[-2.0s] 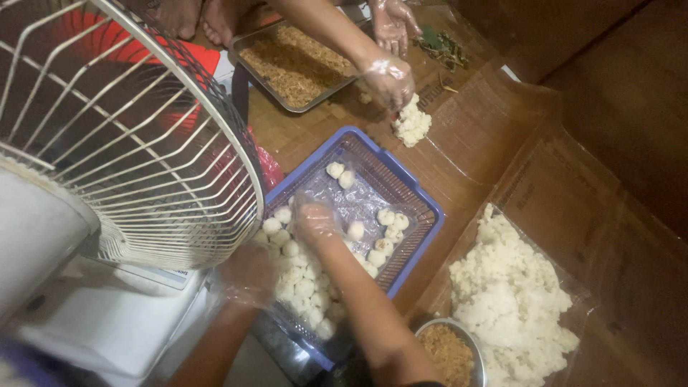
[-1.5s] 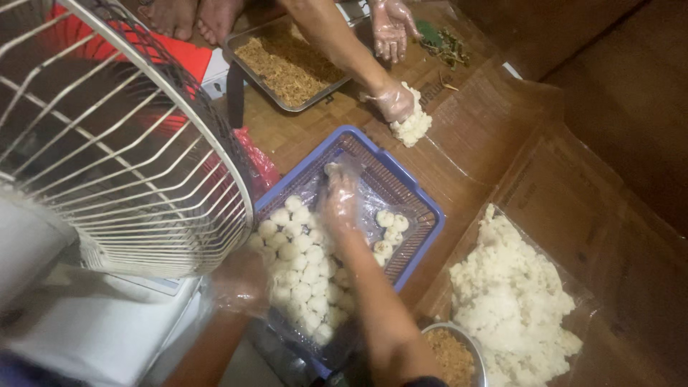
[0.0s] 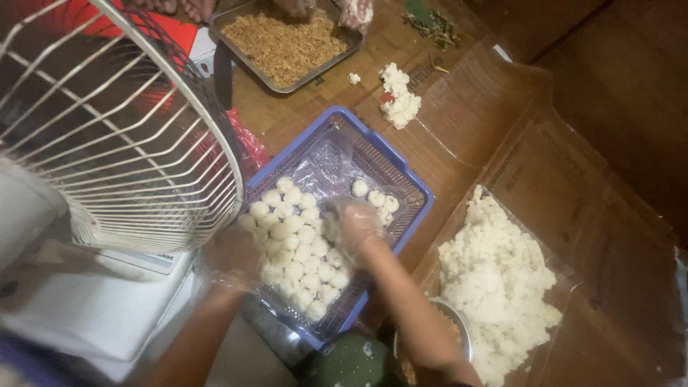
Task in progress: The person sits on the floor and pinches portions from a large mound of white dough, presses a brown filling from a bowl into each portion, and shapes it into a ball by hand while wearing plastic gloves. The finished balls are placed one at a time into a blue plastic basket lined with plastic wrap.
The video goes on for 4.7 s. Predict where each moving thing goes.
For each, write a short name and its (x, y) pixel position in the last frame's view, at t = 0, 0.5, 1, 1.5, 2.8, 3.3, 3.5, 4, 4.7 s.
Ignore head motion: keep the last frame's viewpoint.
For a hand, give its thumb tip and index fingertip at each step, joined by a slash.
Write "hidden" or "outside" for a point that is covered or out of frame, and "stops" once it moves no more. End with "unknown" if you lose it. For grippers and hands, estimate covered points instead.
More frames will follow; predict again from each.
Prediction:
white dough ball: hidden hidden hidden hidden hidden (340, 192) (340, 192) (328, 193) (313, 201)
left hand: (250, 247)/(246, 247) (254, 243)/(250, 246) (252, 241)/(248, 246) (225, 230)/(224, 240) (252, 243)/(247, 246) (245, 249)/(243, 248) (246, 250)/(242, 249) (245, 247)/(241, 247) (239, 251)/(234, 250)
right hand: (325, 216)/(324, 211) (304, 219)/(302, 196) (354, 228)/(349, 216) (283, 191)/(289, 176) (292, 199)/(291, 184) (351, 199)/(352, 191) (342, 201)/(342, 191) (328, 203)/(324, 196) (349, 199)/(343, 190)

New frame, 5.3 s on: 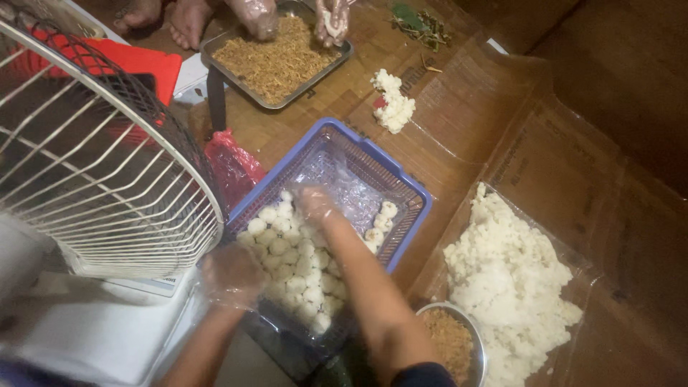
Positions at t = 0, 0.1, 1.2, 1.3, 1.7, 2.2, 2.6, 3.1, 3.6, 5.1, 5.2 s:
portion of white dough: hidden hidden hidden hidden hidden (452, 344) (460, 348) (473, 355) (490, 364) (423, 307) (436, 322)
left hand: (247, 260)/(241, 265) (251, 261)/(245, 267) (245, 227)/(226, 211) (255, 223)/(232, 198) (394, 293)/(387, 250) (472, 375)/(487, 338) (446, 309)/(454, 282) (434, 306)/(434, 290) (448, 308)/(444, 306) (424, 302)/(429, 291) (430, 304)/(438, 296)
right hand: (297, 194)/(292, 186) (288, 195)/(286, 190) outside/(583, 384) outside (434, 346)/(455, 334) (444, 342)/(444, 338) (483, 361)/(487, 352) (478, 368)/(490, 362) (468, 375)/(463, 357) (439, 339)/(437, 339) (452, 335)/(450, 329)

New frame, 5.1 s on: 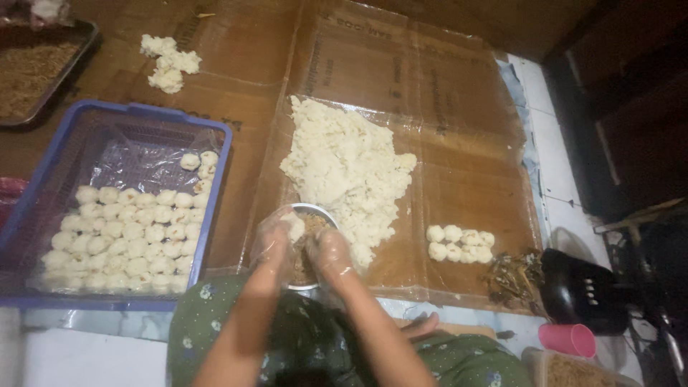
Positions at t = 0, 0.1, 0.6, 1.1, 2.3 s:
portion of white dough: (294, 227) (302, 230) (303, 228) (306, 235) (310, 230)
left hand: (290, 222)/(294, 212) (295, 220)/(302, 211) (299, 227)/(305, 213) (293, 222)/(302, 221) (304, 211)/(310, 215)
right hand: (307, 242)/(308, 243) (309, 231)/(308, 228) (316, 224)/(317, 216) (303, 236)/(300, 227) (356, 238)/(357, 235)

